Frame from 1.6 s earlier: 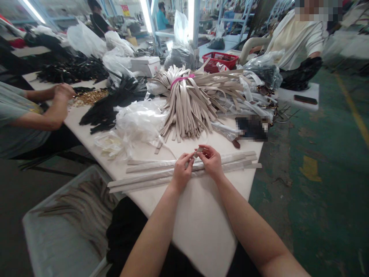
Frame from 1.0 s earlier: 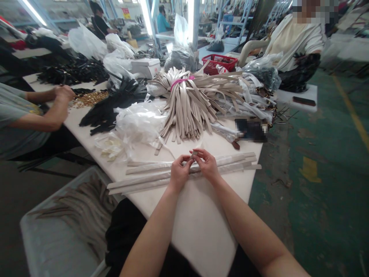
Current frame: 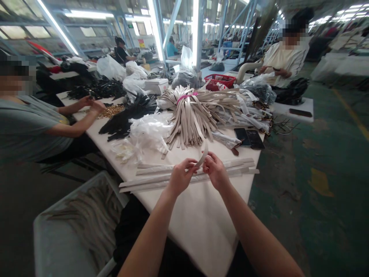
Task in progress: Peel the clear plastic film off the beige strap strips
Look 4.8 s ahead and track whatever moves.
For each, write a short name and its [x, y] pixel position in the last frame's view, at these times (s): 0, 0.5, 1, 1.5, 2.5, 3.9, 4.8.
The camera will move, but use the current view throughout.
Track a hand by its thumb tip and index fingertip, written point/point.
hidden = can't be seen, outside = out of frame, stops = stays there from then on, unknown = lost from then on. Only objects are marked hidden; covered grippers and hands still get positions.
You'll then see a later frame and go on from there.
beige strap strip: [205, 150] [212, 157] [212, 164] [219, 164] [216, 170] [207, 171] [209, 171]
clear plastic sleeve: [170, 158] [169, 163] [167, 175] [161, 182] [152, 174] [181, 173] [169, 177]
left hand: [199, 167]/[198, 163] [202, 175]/[201, 169] [194, 179]/[195, 180] [191, 177]/[192, 177] [185, 179]/[188, 174] [143, 179]/[145, 176] [196, 172]/[198, 172]
right hand: [205, 158]/[204, 156] [204, 172]/[202, 170] [203, 174]/[202, 176] [207, 170]/[204, 173] [209, 170]/[207, 172] [221, 163]/[220, 165] [220, 161]/[214, 162]

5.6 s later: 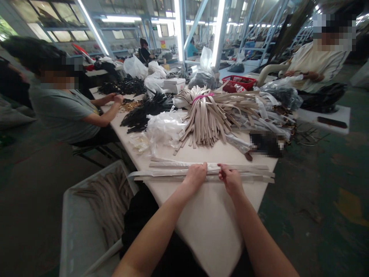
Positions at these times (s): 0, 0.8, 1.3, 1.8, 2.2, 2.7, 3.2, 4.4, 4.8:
beige strap strip: [212, 170] [211, 172] [197, 175] [199, 175] [199, 174] [199, 167] [199, 167] hidden hidden
clear plastic sleeve: [176, 172] [176, 173] [181, 175] [192, 175] [199, 174] [199, 167] [199, 167] hidden hidden
clear plastic sleeve: hidden hidden hidden hidden hidden [180, 139] [178, 138] [184, 166] [184, 163]
left hand: [204, 170]/[204, 169] [207, 169]/[208, 168] [213, 170]/[213, 170] [223, 176]/[225, 167] [206, 181]/[207, 169] [206, 167]/[209, 160] [184, 160]/[186, 153] [157, 177]/[155, 175] [151, 175]/[152, 175]
right hand: [222, 165]/[219, 166] [229, 164]/[225, 165] [222, 166]/[221, 171] [246, 170]/[249, 170] [254, 170]/[262, 169] [185, 143]/[183, 140] [184, 149]/[183, 151] [217, 153]/[216, 154] [221, 145]/[221, 148]

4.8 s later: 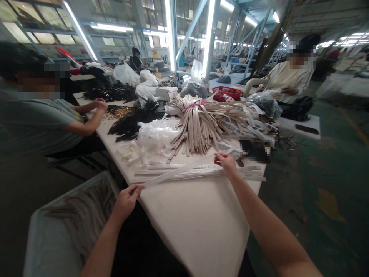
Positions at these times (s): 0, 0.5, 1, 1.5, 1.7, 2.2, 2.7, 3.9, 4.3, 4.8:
clear plastic sleeve: [179, 173] [173, 172] [168, 171] [159, 171] [159, 171] [160, 170] [157, 171] [163, 167] stops
beige strap strip: hidden hidden hidden hidden hidden [211, 136] [207, 138] [207, 142] [215, 146] [216, 146]
left hand: [143, 188]/[144, 189] [122, 179]/[122, 177] [121, 172]/[120, 172] [192, 161]/[191, 155] [206, 162]/[205, 167] [204, 163]/[203, 166] [201, 161]/[201, 165] [205, 164]/[201, 167] [203, 161]/[203, 166] [203, 161]/[203, 165]
right hand: [215, 153]/[215, 156] [217, 161]/[216, 158] [216, 162]/[215, 159] [204, 163]/[206, 160] [206, 162]/[207, 160] [214, 145]/[216, 145] [208, 154]/[211, 157] [206, 159]/[205, 165] [212, 156]/[210, 160] [211, 155]/[211, 160]

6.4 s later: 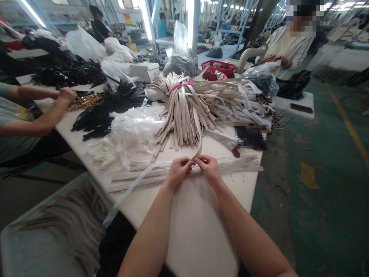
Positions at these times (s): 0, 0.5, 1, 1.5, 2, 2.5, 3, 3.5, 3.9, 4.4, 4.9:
clear plastic sleeve: [143, 175] [137, 183] [129, 218] [130, 237] [138, 222] [145, 205] [145, 204] [154, 200] [163, 196] [177, 180] [182, 176]
beige strap strip: [200, 143] [200, 141] [202, 154] [213, 161] [222, 159] [204, 173] [181, 184] [171, 191] [173, 189] [184, 179] [184, 175]
left hand: [196, 163]/[195, 167] [195, 168]/[194, 173] [196, 182]/[195, 187] [197, 185]/[195, 191] [199, 183]/[197, 189] [203, 178]/[198, 183] [207, 172]/[202, 176] [209, 171]/[205, 174] [207, 184]/[201, 168] [184, 181]/[187, 178] [194, 174]/[196, 172]
right hand: [198, 159]/[198, 164] [195, 160]/[196, 165] [203, 170]/[201, 170] [212, 172]/[210, 171] [209, 172]/[207, 171] [212, 171]/[208, 168] [214, 168]/[210, 167] [213, 168]/[209, 167] [223, 168]/[222, 166] [240, 166]/[254, 158] [246, 167]/[251, 160]

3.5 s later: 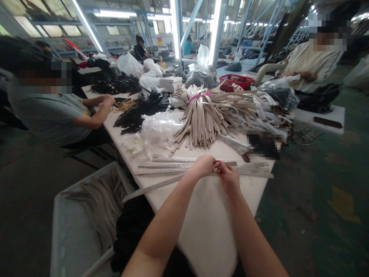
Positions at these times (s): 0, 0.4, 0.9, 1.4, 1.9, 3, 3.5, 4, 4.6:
clear plastic sleeve: [170, 182] [177, 180] [189, 171] [194, 168] [194, 167] [199, 169] hidden hidden hidden
beige strap strip: [183, 177] [186, 176] [195, 171] [195, 168] [194, 167] [199, 169] hidden hidden hidden
clear plastic sleeve: hidden hidden hidden hidden [170, 146] [170, 168] [162, 166] [163, 172] [153, 176]
left hand: [217, 165]/[214, 168] [214, 175]/[211, 162] [195, 171]/[198, 170] [204, 166]/[206, 166] [186, 155]/[190, 151] [142, 158]/[139, 156] [110, 162]/[104, 161] [199, 165]/[200, 165] [182, 156]/[185, 160]
right hand: [220, 162]/[217, 162] [229, 163]/[230, 163] [246, 164]/[262, 161] [251, 166]/[258, 162] [245, 165]/[249, 161] [193, 179]/[195, 187] [211, 173]/[212, 176] [199, 163]/[199, 165] unknown

